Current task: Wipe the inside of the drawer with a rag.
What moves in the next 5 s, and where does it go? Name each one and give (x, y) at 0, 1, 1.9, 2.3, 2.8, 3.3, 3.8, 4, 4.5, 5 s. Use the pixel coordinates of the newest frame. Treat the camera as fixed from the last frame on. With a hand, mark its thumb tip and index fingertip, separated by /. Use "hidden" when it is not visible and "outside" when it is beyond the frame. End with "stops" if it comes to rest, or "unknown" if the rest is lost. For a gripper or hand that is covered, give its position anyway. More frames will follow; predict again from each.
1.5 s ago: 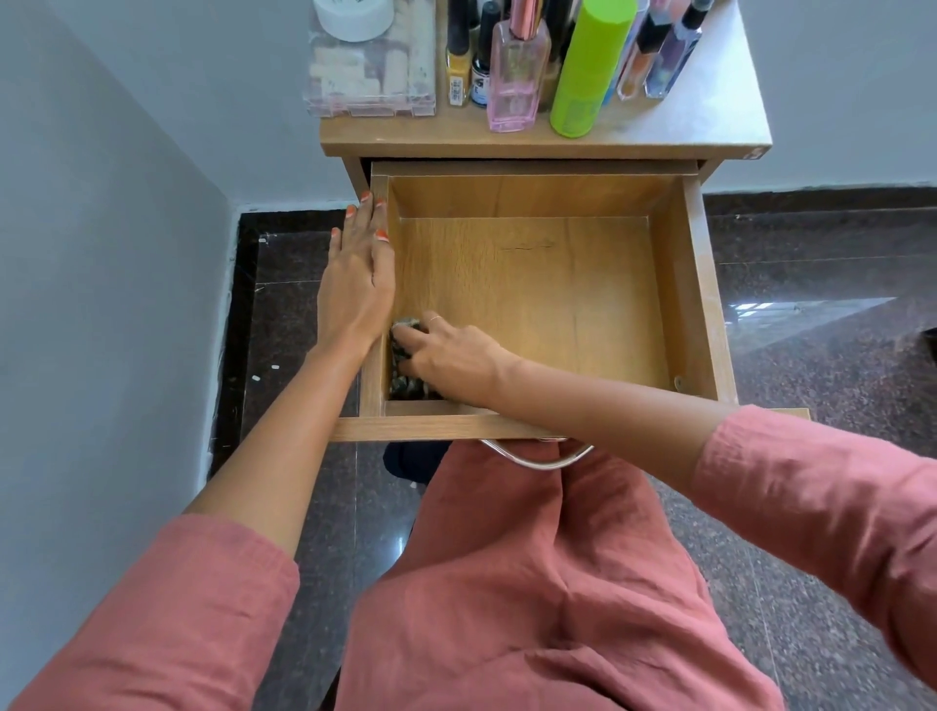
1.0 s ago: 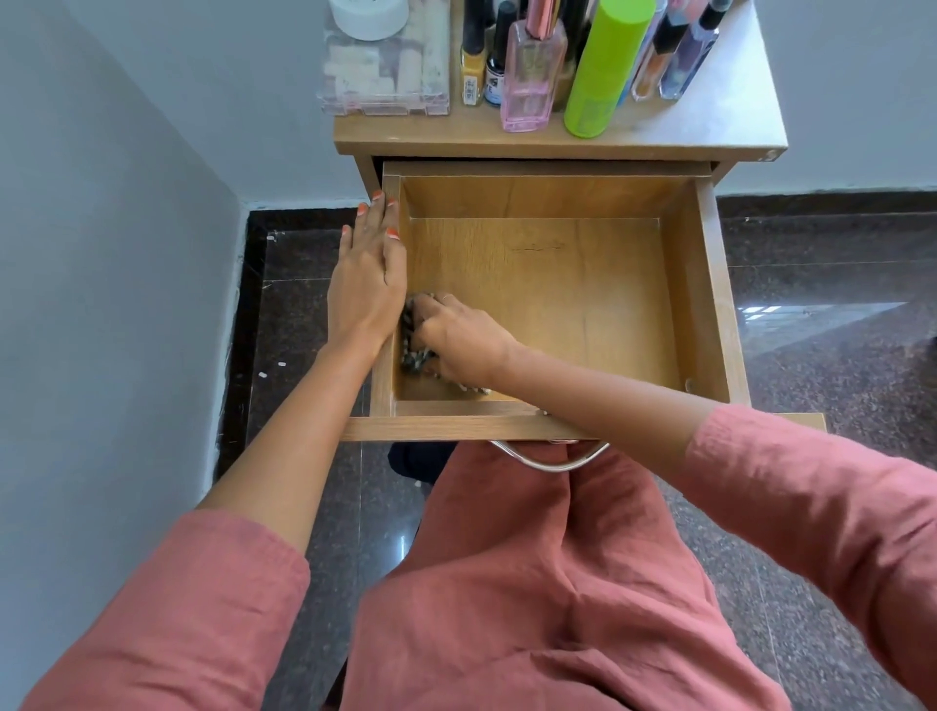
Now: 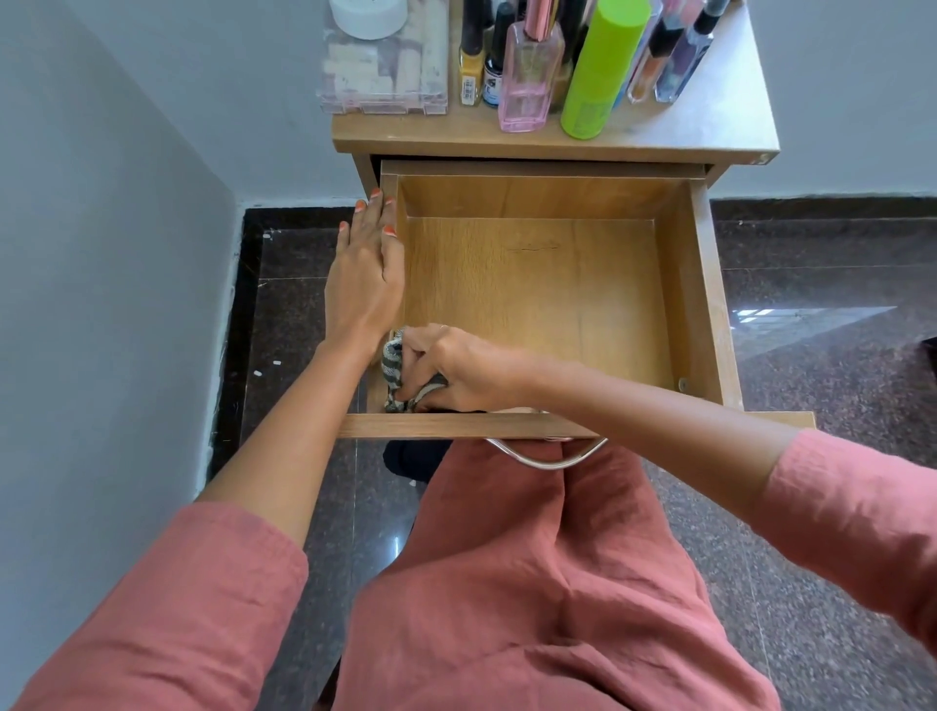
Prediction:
green checked rag: (403, 374) (491, 380) (430, 374) (413, 372) (421, 313) (505, 382) (561, 381) (500, 379) (633, 381) (696, 306)
left hand: (387, 227)/(388, 193) (386, 225)/(387, 191) (399, 233)/(388, 193) (399, 231)/(388, 193) (395, 232)/(389, 194) (392, 233)/(389, 195) (396, 232)/(387, 194) (401, 232)/(387, 193) stops
right hand: (418, 401)/(401, 395) (505, 391)/(473, 398) (436, 380)/(417, 370) (418, 366)/(409, 348) (425, 323)/(415, 304) (515, 378)/(480, 374) (581, 377)/(528, 379) (521, 378)/(472, 377) (628, 355)/(603, 360) (646, 362)/(644, 358)

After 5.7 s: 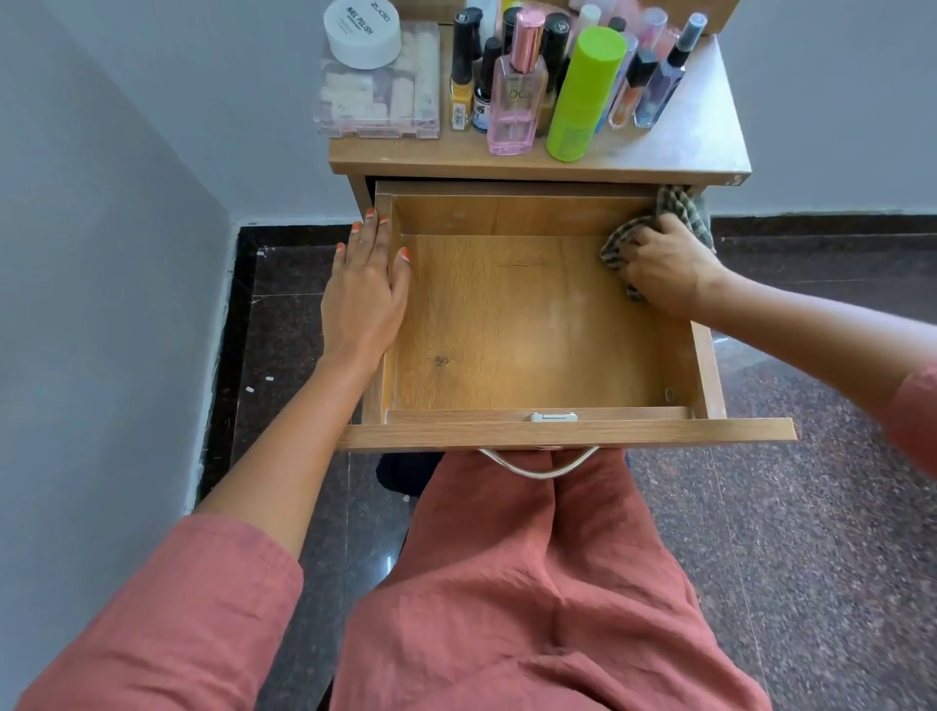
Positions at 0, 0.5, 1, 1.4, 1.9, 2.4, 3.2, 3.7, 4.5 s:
green checked rag: (651, 235) (668, 312) (648, 223) (604, 263) (591, 225) (460, 244) (487, 370) (461, 399) (553, 397)
right hand: (629, 274)/(626, 264) (638, 353)/(632, 343) (649, 277)/(646, 277) (630, 258)/(621, 234) (613, 234)/(634, 219) (481, 227)/(498, 211) (467, 343)/(439, 337) (479, 399)/(437, 409) (552, 396)/(520, 402)

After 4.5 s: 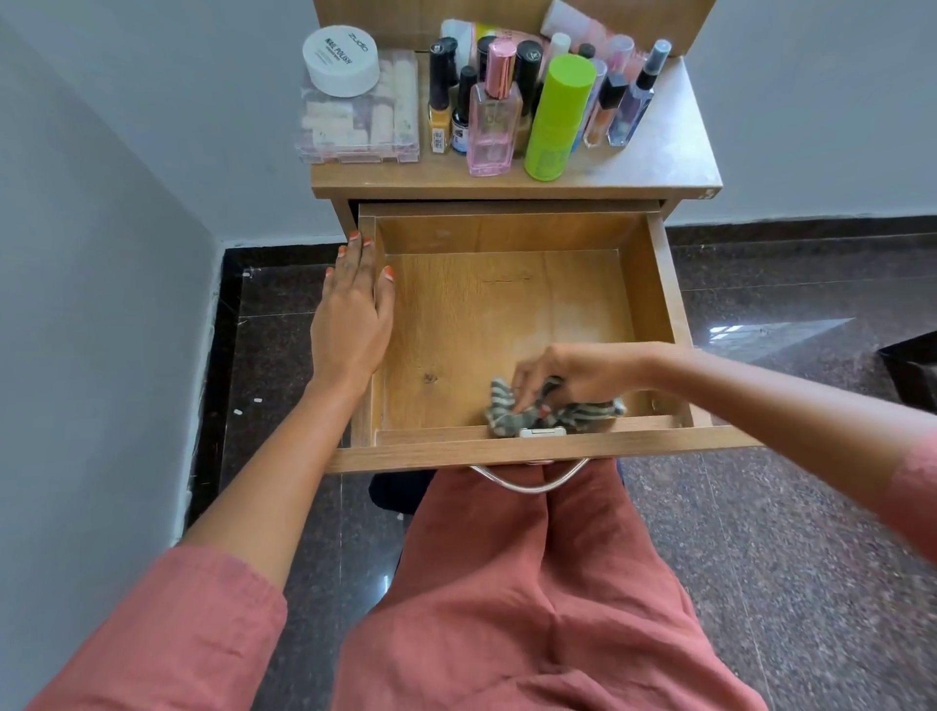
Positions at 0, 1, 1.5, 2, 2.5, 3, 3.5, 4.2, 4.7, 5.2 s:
green checked rag: (542, 412) (644, 388) (665, 361) (645, 258) (648, 281) (610, 220) (419, 231) (376, 236) (385, 316) (379, 401)
left hand: (384, 268)/(367, 236) (385, 269)/(368, 237) (390, 271)/(370, 241) (388, 270)/(371, 240) (387, 271)/(372, 243) (388, 270)/(370, 241) (385, 272)/(370, 239) (365, 266)/(359, 234) (354, 249)/(340, 212) (391, 267)/(379, 238)
right hand: (541, 410)/(509, 418) (661, 376)/(627, 384) (673, 391)/(653, 363) (662, 277)/(649, 245) (662, 314)/(647, 273) (639, 232)/(633, 225) (441, 234)/(428, 209) (396, 231)/(369, 204) (424, 326)/(360, 303) (432, 389)/(355, 408)

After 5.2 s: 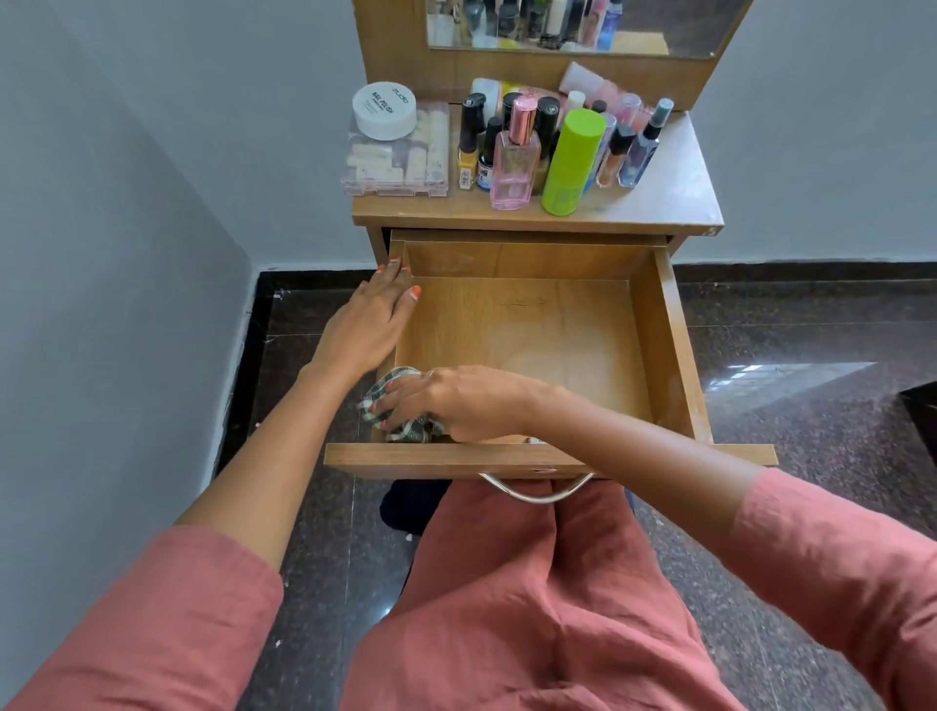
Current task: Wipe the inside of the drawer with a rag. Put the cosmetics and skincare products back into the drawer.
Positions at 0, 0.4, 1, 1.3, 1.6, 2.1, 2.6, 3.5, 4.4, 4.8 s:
green checked rag: (401, 408) (427, 425) (512, 425) (557, 396) (566, 354) (540, 328) (579, 321) (710, 125) (703, 145) (698, 172)
left hand: (418, 287)/(408, 262) (420, 299)/(406, 263) (420, 301)/(408, 262) (431, 295)/(422, 252) (499, 306)/(512, 337) (524, 296)/(536, 299) (557, 266)/(568, 269) (714, 156)/(699, 120) (689, 205)/(689, 156) (632, 234)/(634, 194)
right hand: (450, 399)/(379, 413) (471, 414)/(401, 427) (543, 409)/(479, 421) (565, 380)/(523, 370) (577, 335)/(557, 307) (561, 330)/(570, 278) (590, 303)/(588, 294) (716, 149)/(718, 130) (702, 170)/(705, 150) (663, 209)/(659, 199)

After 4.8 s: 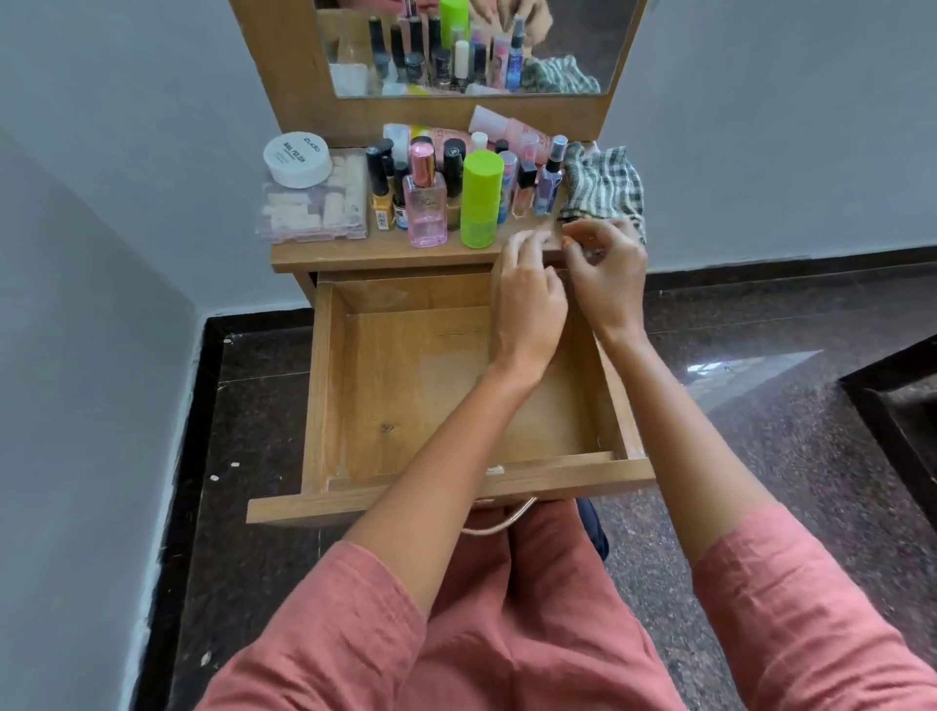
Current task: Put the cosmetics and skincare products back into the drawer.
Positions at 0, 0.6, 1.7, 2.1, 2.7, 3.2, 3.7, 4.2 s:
clear plastic box: (315, 199) (315, 199) (300, 212) (286, 266) (377, 387) (416, 378) (408, 376) (406, 375)
round white jar: (297, 160) (297, 160) (281, 174) (263, 222) (357, 344) (401, 341) (393, 342) (389, 343)
left hand: (539, 264)/(538, 226) (294, 253)/(288, 225) (282, 170)/(281, 186) (262, 221)/(262, 233) (349, 341)/(350, 351) (388, 333)/(375, 340) (386, 341)/(371, 338) (399, 432)/(399, 340)
right hand: (568, 237)/(565, 227) (341, 261)/(346, 231) (295, 247)/(302, 209) (322, 240)/(334, 212) (409, 368)/(421, 358) (442, 370)/(452, 375) (432, 362)/(447, 362) (427, 434)/(445, 359)

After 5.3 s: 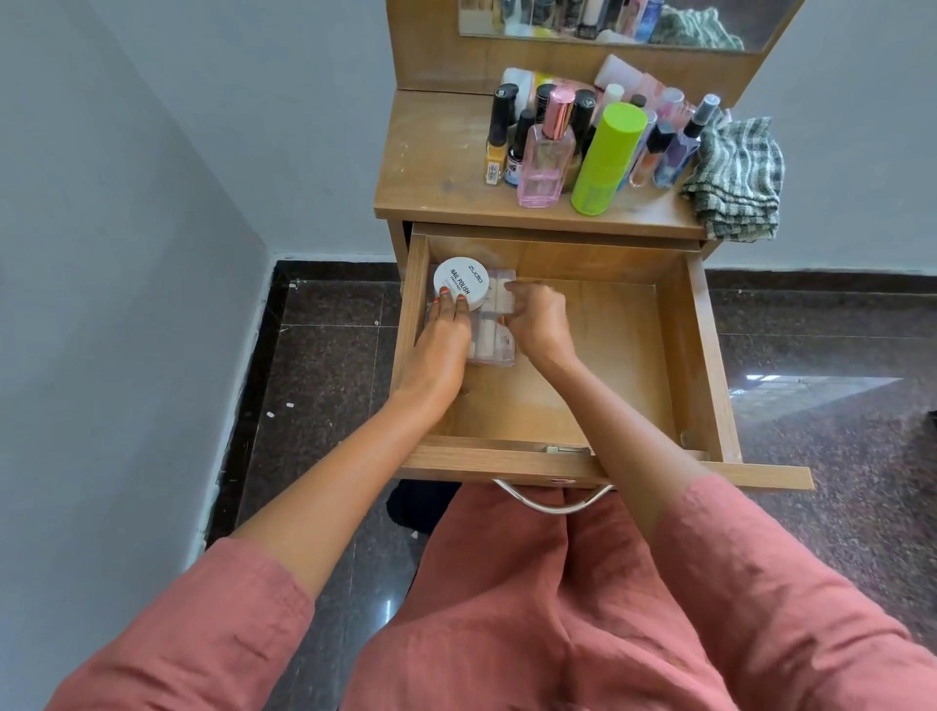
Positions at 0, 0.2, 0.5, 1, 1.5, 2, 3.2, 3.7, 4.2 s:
pink perfume bottle: (546, 155) (546, 155) (546, 155) (546, 155) (551, 155) (565, 199) (619, 274) stops
lime green bottle: (609, 158) (609, 158) (609, 158) (609, 158) (608, 157) (629, 195) (657, 276) (663, 271) (674, 268)
left hand: (447, 341)/(457, 284) (445, 336)/(453, 287) (450, 334)/(446, 281) (493, 240)/(492, 208) (549, 159)/(534, 121) (562, 203)/(556, 177) (610, 282)/(605, 258) (605, 281)/(603, 263) (609, 272)/(608, 255)
right hand: (505, 317)/(513, 284) (490, 306)/(482, 282) (477, 300)/(472, 287) (551, 227)/(555, 216) (588, 166)/(632, 147) (606, 206)/(642, 184) (657, 288)/(684, 247) (648, 321)/(676, 281) (668, 268)/(681, 247)

